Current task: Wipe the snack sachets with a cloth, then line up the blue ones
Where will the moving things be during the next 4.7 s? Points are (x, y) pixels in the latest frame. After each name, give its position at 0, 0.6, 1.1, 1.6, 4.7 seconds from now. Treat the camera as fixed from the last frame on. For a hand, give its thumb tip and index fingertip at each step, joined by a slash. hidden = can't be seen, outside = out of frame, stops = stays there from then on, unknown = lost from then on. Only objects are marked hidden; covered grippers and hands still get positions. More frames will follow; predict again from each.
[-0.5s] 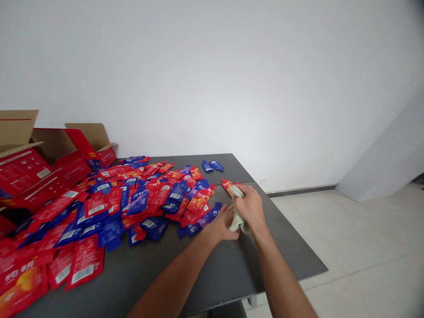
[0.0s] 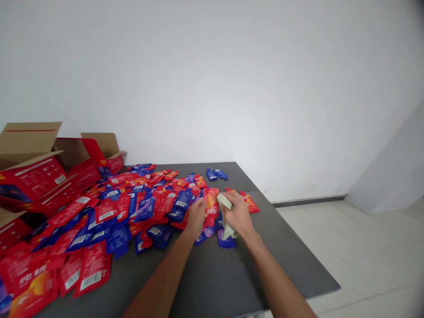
pale green cloth: (226, 215) (207, 210) (209, 223) (215, 216) (216, 215)
red snack sachet: (211, 206) (200, 205) (195, 208) (207, 212) (186, 233)
red snack sachet: (230, 192) (230, 192) (230, 192) (230, 192) (210, 204)
left hand: (211, 201)/(210, 202) (205, 217)/(207, 199) (194, 209)/(189, 194) (207, 208)/(212, 208) (207, 204)/(213, 208)
right hand: (225, 206)/(218, 197) (210, 213)/(200, 202) (207, 214)/(204, 201) (213, 208)/(212, 197) (215, 206)/(214, 196)

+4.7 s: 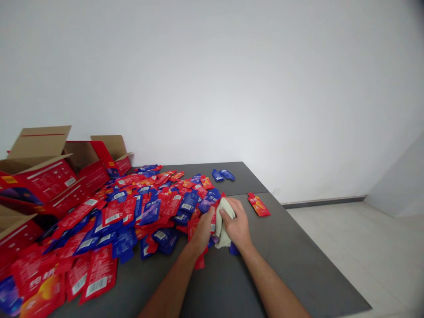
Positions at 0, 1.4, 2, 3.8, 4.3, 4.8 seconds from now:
pale green cloth: (224, 221) (240, 226) (242, 229) (222, 229) (218, 229) (227, 221)
red snack sachet: (217, 208) (198, 214) stops
red snack sachet: (258, 205) (246, 203) (239, 207) hidden (214, 206) (216, 205)
left hand: (213, 208)/(220, 212) (221, 219)/(226, 212) (221, 217)/(226, 214) unknown
right hand: (223, 211)/(221, 200) (241, 214)/(243, 208) (242, 217)/(245, 209) (221, 217)/(217, 207) (218, 214)/(219, 203) (228, 207)/(227, 197)

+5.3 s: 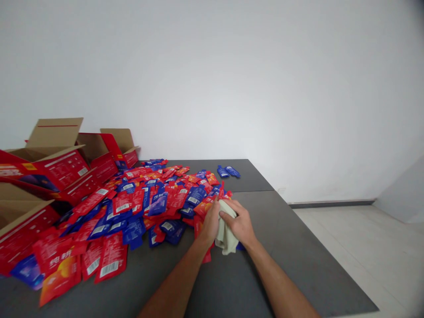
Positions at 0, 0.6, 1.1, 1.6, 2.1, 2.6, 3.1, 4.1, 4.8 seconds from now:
pale green cloth: (226, 228) (231, 217) (214, 213) (165, 209) (83, 233) (32, 265) (12, 303) (21, 285) (21, 285)
red snack sachet: (224, 200) (223, 198) (222, 203) (220, 208) stops
left hand: (216, 203)/(223, 200) (223, 206)/(223, 197) (212, 219)/(213, 198) (144, 233)/(142, 209) (29, 268)/(17, 247) outside (12, 274)/(5, 259) (192, 202)/(194, 190) (215, 199)/(213, 196)
right hand: (222, 212)/(220, 202) (228, 203)/(232, 199) (215, 203)/(214, 201) unknown

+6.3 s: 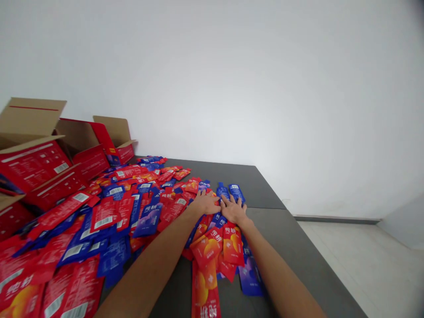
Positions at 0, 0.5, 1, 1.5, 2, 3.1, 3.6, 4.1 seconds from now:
red snack sachet: (207, 246) (207, 246) (203, 265) (199, 286) (198, 290) stops
red snack sachet: (233, 244) (233, 244) (237, 276) (227, 264) (224, 270) stops
blue snack sachet: (236, 193) (237, 209) (237, 209) (237, 209) (239, 216) (228, 223) (224, 220) (228, 221)
blue snack sachet: (223, 192) (220, 203) (222, 206) stops
left hand: (221, 207)/(220, 198) (218, 221)/(216, 212) (240, 283)/(237, 246) (221, 259)/(224, 239) (215, 244)/(220, 229) (230, 224)/(234, 221) unknown
right hand: (222, 201)/(223, 195) (221, 213)/(220, 208) (231, 219)/(229, 213) (233, 230)/(227, 221) (243, 230)/(234, 211) (230, 229)/(226, 216) (232, 225)/(229, 225) (235, 224)/(232, 231)

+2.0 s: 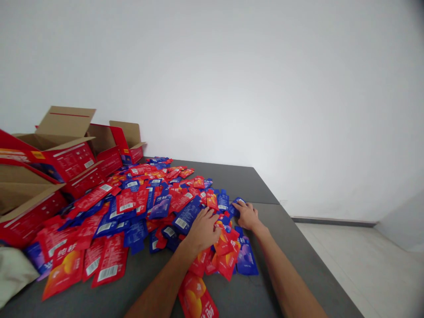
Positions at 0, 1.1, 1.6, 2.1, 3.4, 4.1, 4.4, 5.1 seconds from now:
blue snack sachet: (237, 207) (227, 207) (223, 205) (227, 206) (226, 204) (226, 211) (225, 214) (230, 208)
left hand: (216, 227)/(220, 216) (229, 210)/(232, 208) unknown
right hand: (240, 219)/(232, 204) (228, 213)/(225, 204) (230, 211)/(228, 212) (233, 210)/(230, 216) (230, 213)/(232, 221) (232, 211)/(234, 222) (232, 210)/(233, 222) (239, 212)/(239, 207)

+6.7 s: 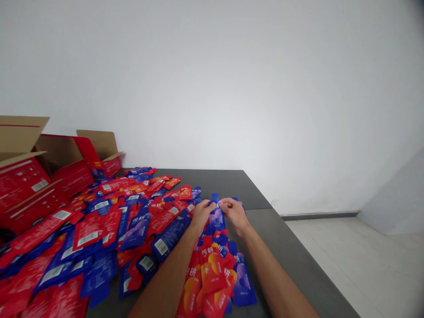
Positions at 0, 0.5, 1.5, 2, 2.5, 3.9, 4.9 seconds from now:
blue snack sachet: (237, 204) (237, 204) (237, 204) (237, 204) (241, 205) (246, 209) (246, 209)
blue snack sachet: (217, 215) (216, 216) (218, 206) (231, 206) (232, 207) (238, 210) (238, 210)
left hand: (215, 204)/(215, 206) (213, 201)/(212, 209) (221, 215)/(219, 206) (232, 213)/(227, 202) (232, 213)/(232, 212) (208, 205)/(206, 206) unknown
right hand: (221, 203)/(220, 203) (220, 200)/(220, 205) (225, 208)/(224, 213) (242, 219)/(238, 207) (238, 222)/(233, 208) (219, 229)/(214, 223) (216, 233)/(210, 224)

